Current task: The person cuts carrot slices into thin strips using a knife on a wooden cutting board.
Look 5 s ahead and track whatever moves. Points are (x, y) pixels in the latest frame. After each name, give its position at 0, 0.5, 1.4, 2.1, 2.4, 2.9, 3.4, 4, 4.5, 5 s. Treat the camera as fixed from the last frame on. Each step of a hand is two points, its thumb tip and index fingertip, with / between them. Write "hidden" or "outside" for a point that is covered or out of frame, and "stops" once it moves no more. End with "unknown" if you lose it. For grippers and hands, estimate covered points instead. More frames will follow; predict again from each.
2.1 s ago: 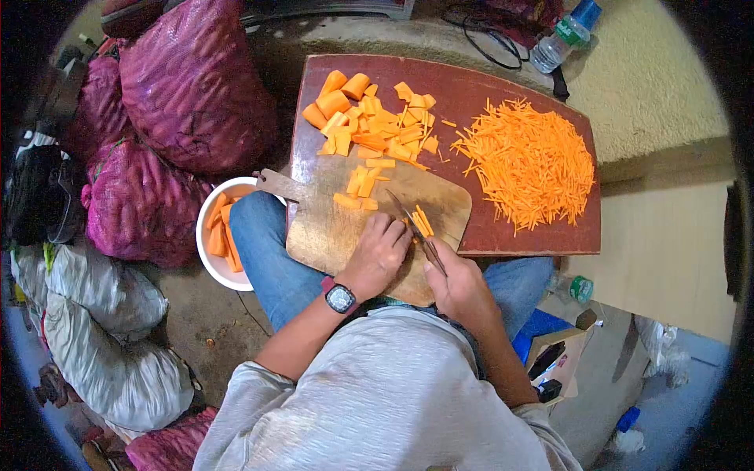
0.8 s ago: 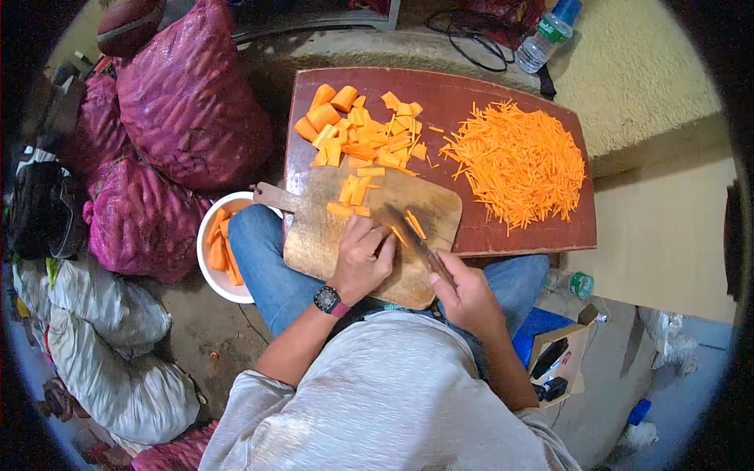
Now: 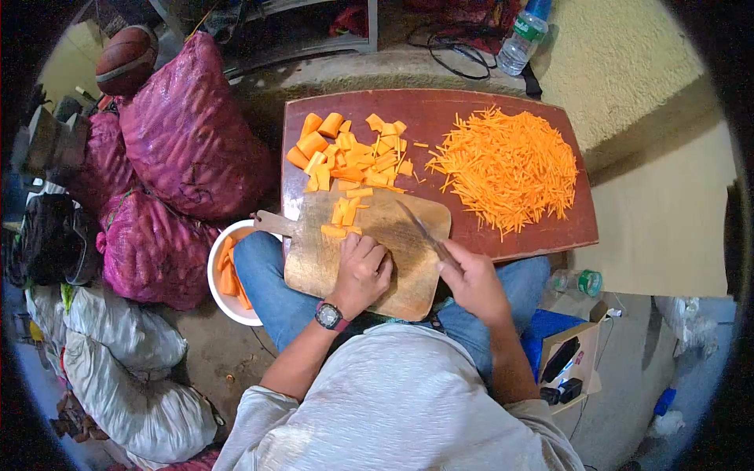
kitchen knife: (426, 234) (481, 237) (434, 248) (433, 249) (432, 237) (430, 259) (425, 256) (417, 252) (414, 247) (408, 243)
small stack of carrot slices: hidden hidden hidden (377, 122) (387, 181) (400, 238) stops
left hand: (386, 260)/(385, 256) (460, 205)/(458, 183) (371, 156)/(376, 136) (382, 144)/(381, 137) (386, 188)/(383, 177) (394, 265)/(403, 243) (401, 267)/(405, 248) (396, 266)/(405, 244) stops
right hand: (441, 264)/(440, 242) (472, 264)/(465, 237) (432, 283)/(429, 258) (430, 286)/(427, 259) (444, 282)/(447, 253) (442, 290)/(441, 263) (442, 295)/(443, 268) (432, 286)/(431, 260) (429, 277)/(429, 253) (425, 277)/(421, 253)

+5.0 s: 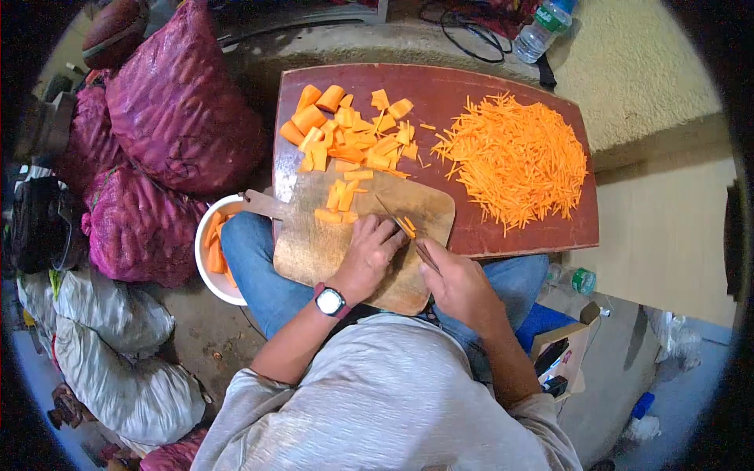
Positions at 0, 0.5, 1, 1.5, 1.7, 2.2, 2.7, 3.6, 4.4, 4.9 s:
kitchen knife: (409, 235) (409, 236) (409, 233) (409, 236) (409, 241) (407, 239) (405, 237) (424, 241) (394, 277) (481, 221)
left hand: (394, 253)/(405, 231) (393, 254)/(400, 234) (394, 255)/(400, 235) (394, 254)/(401, 234) (392, 254)/(399, 235) (393, 256)/(398, 233) (393, 258)/(397, 234) (393, 241)/(392, 232) (381, 208)/(372, 187) (352, 219)/(345, 203)
right hand: (425, 273)/(422, 247) (424, 272)/(421, 246) (422, 269)/(421, 242) (422, 268)/(421, 246) (419, 270)/(419, 245) (415, 270)/(416, 243) (420, 266)/(418, 243) (430, 274)/(432, 249) (410, 311)/(409, 283) (479, 236)/(483, 214)

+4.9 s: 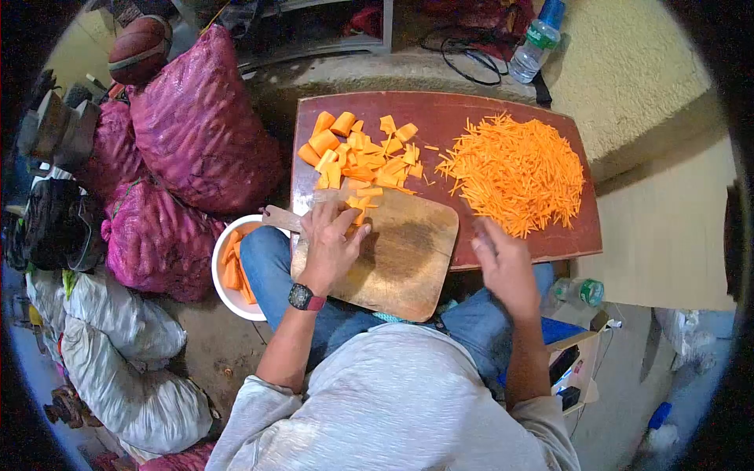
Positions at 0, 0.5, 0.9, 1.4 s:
kitchen knife: (481, 226) (430, 237) (432, 240) (434, 243)
flat carrot slice: (332, 174) (332, 174) (338, 186) (346, 202)
left hand: (364, 231)/(357, 216) (361, 191)/(353, 174) (362, 179)/(361, 169) (358, 203)/(356, 199)
right hand: (479, 240)/(482, 221) (442, 266)/(442, 255) stops

